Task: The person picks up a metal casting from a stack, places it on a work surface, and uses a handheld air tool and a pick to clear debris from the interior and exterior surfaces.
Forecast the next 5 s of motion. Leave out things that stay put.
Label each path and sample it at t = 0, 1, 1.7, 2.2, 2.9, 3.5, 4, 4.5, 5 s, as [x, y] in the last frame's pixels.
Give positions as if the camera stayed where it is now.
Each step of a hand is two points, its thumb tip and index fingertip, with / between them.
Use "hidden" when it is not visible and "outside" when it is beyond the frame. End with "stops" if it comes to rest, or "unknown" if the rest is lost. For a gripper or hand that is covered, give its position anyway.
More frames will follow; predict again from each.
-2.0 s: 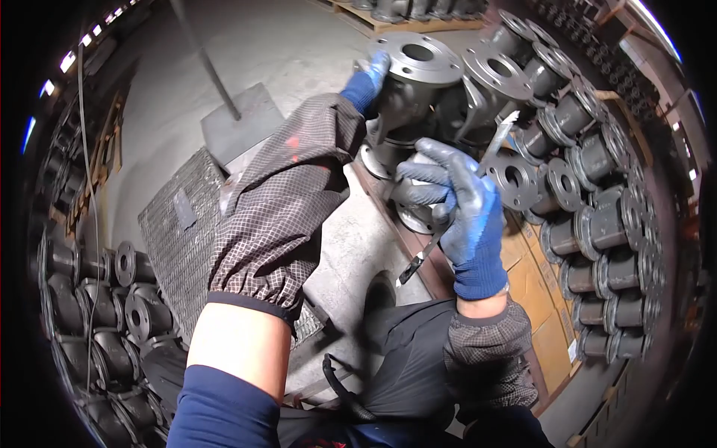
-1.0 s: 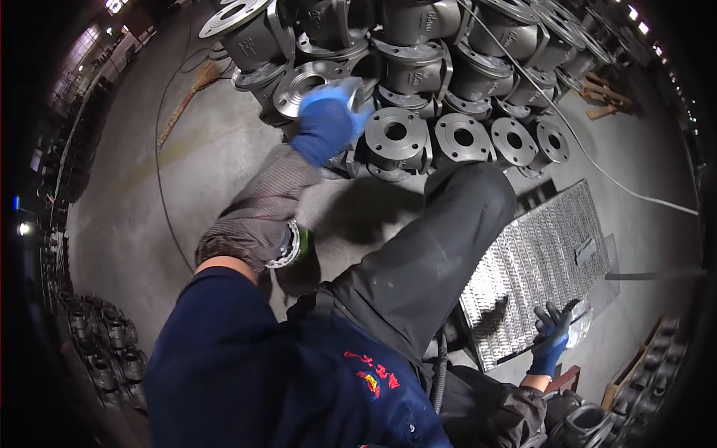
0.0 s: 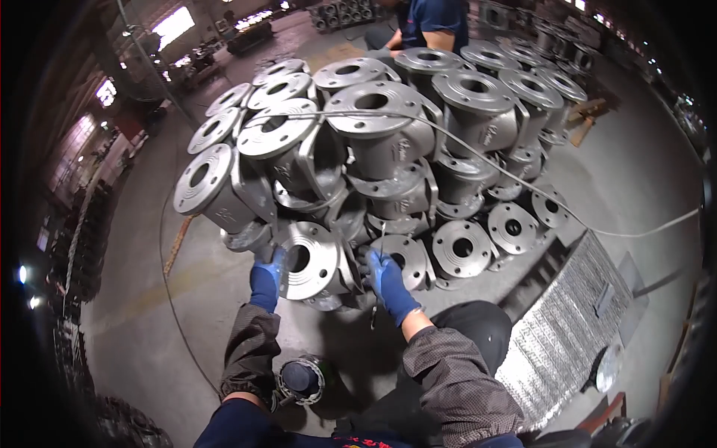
grey flanged metal valve casting: [318, 265] [494, 267] [571, 299] [558, 322] [535, 344] [542, 403] [548, 398] [546, 380] [559, 379]
thin flat metal pick: [378, 274] [543, 278] [614, 375] [573, 440] [574, 423] [552, 431] [568, 427] [568, 418] [569, 413]
left hand: [278, 247]/[272, 248] [457, 227]/[464, 224] [580, 264]/[575, 246] [552, 333]/[580, 305] [559, 288]/[543, 292] [573, 391]/[566, 379] [556, 376]/[554, 362] [532, 328]/[540, 322] [547, 402]/[570, 343]
right hand: [365, 254]/[362, 254] [542, 277]/[532, 282] [628, 365]/[628, 344] [617, 417]/[595, 402] [598, 399]/[588, 391] [562, 412]/[566, 399] [580, 413]/[586, 397] [583, 403]/[596, 383] [581, 394]/[588, 379]

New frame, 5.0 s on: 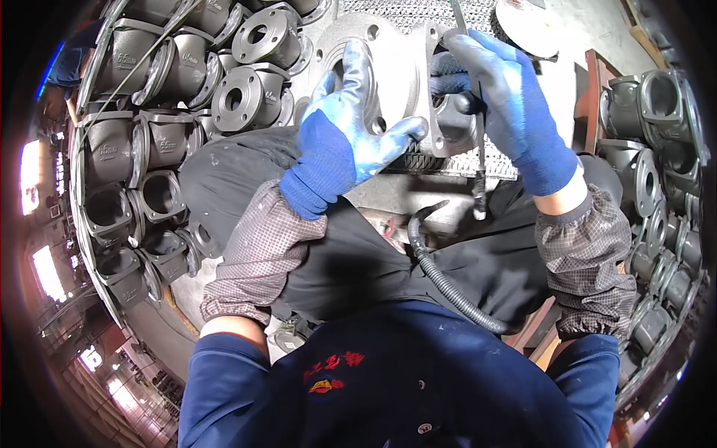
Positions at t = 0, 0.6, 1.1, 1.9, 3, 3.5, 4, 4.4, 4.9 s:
grey flanged metal valve casting: [392, 90] [399, 95] [343, 100] [342, 96] [392, 55] [382, 50] [384, 47] [403, 64] [403, 64]
thin flat metal pick: [477, 112] [491, 132] [433, 111] [430, 106] [468, 96] [472, 99] [486, 108] [510, 125] hidden
handheld air tool with ribbed hose: [417, 221] [417, 221] [417, 221] [417, 221] [417, 221] [417, 221] [417, 221] [417, 221] [431, 220]
left hand: [423, 127]/[352, 45] [362, 130]/[317, 54] [269, 92]/[279, 76] [260, 95]/[282, 88] [327, 49]/[338, 13] [323, 43]/[316, 13] [317, 7]/[337, 11] [323, 42]/[331, 48] [450, 206]/[444, 206]
right hand: [461, 74]/[442, 47] [483, 82]/[473, 72] [422, 71]/[413, 69] [414, 64]/[410, 67] [462, 43]/[449, 51] [460, 46]/[449, 50] [472, 40]/[461, 43] [497, 53]/[481, 55] [452, 139]/[446, 152]

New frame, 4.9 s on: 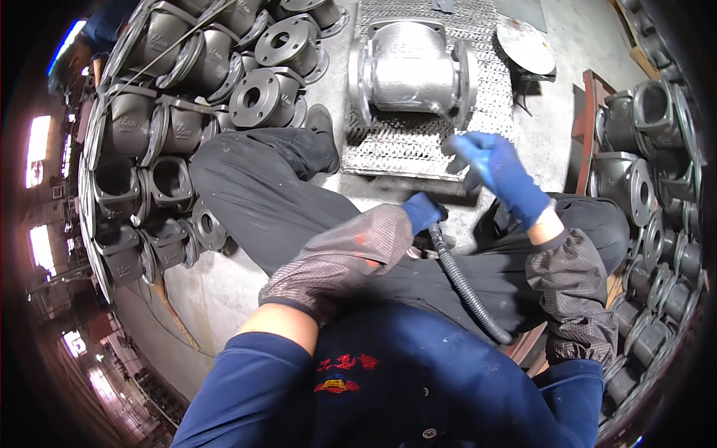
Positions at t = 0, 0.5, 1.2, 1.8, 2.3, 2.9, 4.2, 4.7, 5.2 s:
thin flat metal pick: hidden hidden [436, 155] [406, 173] [423, 159] [410, 152] [434, 145] [417, 110] hidden
handheld air tool with ribbed hose: [432, 224] [446, 204] [416, 152] [385, 152] [399, 127] [384, 121] [399, 126] [377, 123] [359, 113]
left hand: [451, 212]/[445, 214] [431, 213]/[448, 215] [380, 128]/[397, 112] [368, 112]/[407, 127] [397, 149]/[403, 130] [384, 108]/[401, 115] [398, 109]/[420, 123] [384, 106]/[382, 101] [372, 106]/[367, 87]
right hand: [455, 139]/[449, 153] [425, 204]/[418, 196] [416, 175]/[417, 177] [386, 150]/[373, 178] [396, 121]/[387, 135] [391, 116]/[382, 131] [409, 120]/[409, 137] [394, 115]/[393, 108] [384, 87]/[381, 90]

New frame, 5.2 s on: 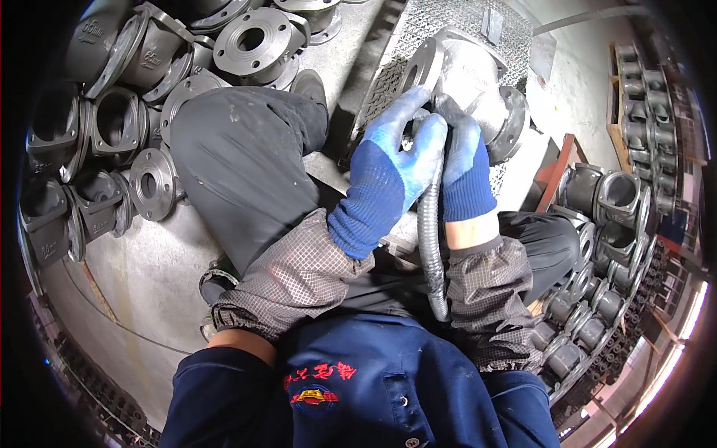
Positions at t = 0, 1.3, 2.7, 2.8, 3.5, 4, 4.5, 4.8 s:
thin flat metal pick: hidden hidden [432, 157] [434, 155] [413, 185] [401, 198] [443, 193] [448, 171]
handheld air tool with ribbed hose: [435, 134] [508, 99] [406, 157] [408, 154] [412, 157] [422, 139] [452, 145] [453, 130]
left hand: [437, 126]/[430, 97] [382, 102]/[400, 92] [418, 138]/[418, 125] [427, 134]/[424, 124] [444, 133]/[428, 134] [444, 113]/[429, 124] [461, 124]/[455, 126] [453, 112]/[454, 111]
right hand: [443, 105]/[429, 100] [513, 88]/[494, 92] [419, 149]/[396, 148] [422, 146]/[396, 148] [416, 153]/[401, 153] [425, 137]/[414, 136] [451, 144]/[443, 139] [466, 120]/[442, 130]

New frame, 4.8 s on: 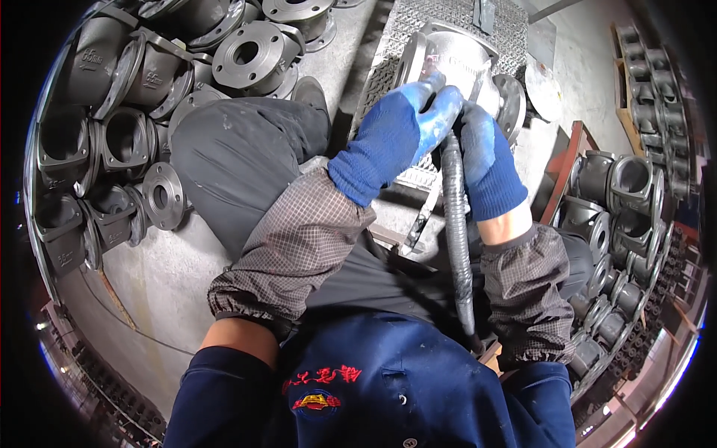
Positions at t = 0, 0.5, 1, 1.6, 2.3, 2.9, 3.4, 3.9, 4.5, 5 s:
grey flanged metal valve casting: [459, 76] [459, 76] [459, 76] [459, 76] [459, 76] [459, 76] [459, 76] [446, 88] [441, 99] [457, 106]
thin flat metal pick: [445, 166] [437, 192] [439, 210] [536, 188] [480, 183] [463, 184] [560, 159] [502, 141] [510, 138] [553, 162]
handheld air tool with ribbed hose: [446, 123] [435, 150] [428, 181] [516, 166] [470, 187] [457, 181] [552, 140] [492, 138] [513, 120] [547, 133]
left hand: [443, 105]/[446, 104] [442, 132]/[437, 118] [435, 172]/[436, 167] [413, 122]/[422, 113] [398, 45]/[398, 34] [360, 39]/[367, 44] [379, 32]/[386, 47] [413, 33]/[421, 41] [406, 25]/[410, 27] [436, 34]/[448, 40]
right hand: [458, 112]/[435, 124] [444, 142]/[432, 141] [426, 198]/[424, 184] [525, 171]/[490, 169] [471, 180]/[456, 180] [453, 185]/[447, 172] [557, 130]/[541, 127] [500, 110]/[484, 113] [515, 99]/[500, 90] [544, 134]/[535, 119]

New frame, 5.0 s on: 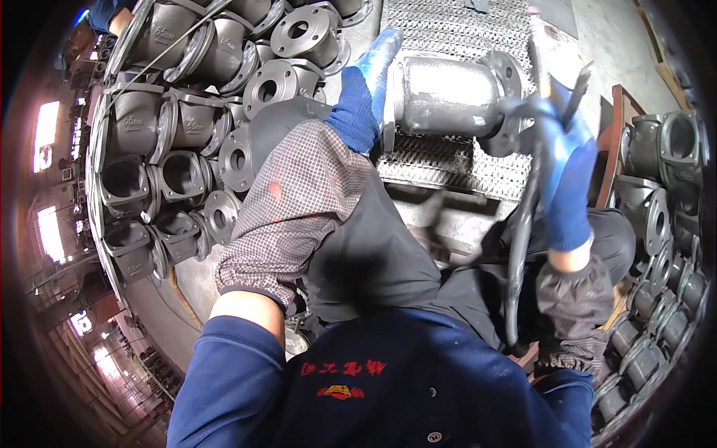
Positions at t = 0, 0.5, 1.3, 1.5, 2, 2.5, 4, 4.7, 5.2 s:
grey flanged metal valve casting: [448, 99] [461, 107] [472, 121] [479, 123] [475, 121] [450, 104] [460, 89] [455, 59] [442, 69]
thin flat metal pick: [560, 134] [451, 206] [452, 198] [460, 219] [462, 220] [548, 218] [517, 147] [531, 90] [531, 100]
handheld air tool with ribbed hose: [543, 101] [426, 186] [441, 172] [444, 186] [443, 185] [538, 197] [543, 101] [520, 91] [519, 99]
left hand: [395, 35]/[418, 35] [407, 44]/[417, 51] [438, 68]/[443, 68] [442, 80]/[444, 77] [429, 65]/[433, 67] [396, 37]/[412, 35] [394, 9]/[405, 2] [422, 0]/outside [380, 14]/[388, 13]
right hand: [537, 103]/[527, 89] [425, 185]/[413, 168] [449, 150]/[405, 181] [450, 181]/[417, 194] [447, 187]/[414, 182] [543, 182]/[522, 163] [536, 65]/[519, 67] [517, 72]/[507, 72] [516, 84]/[510, 90]

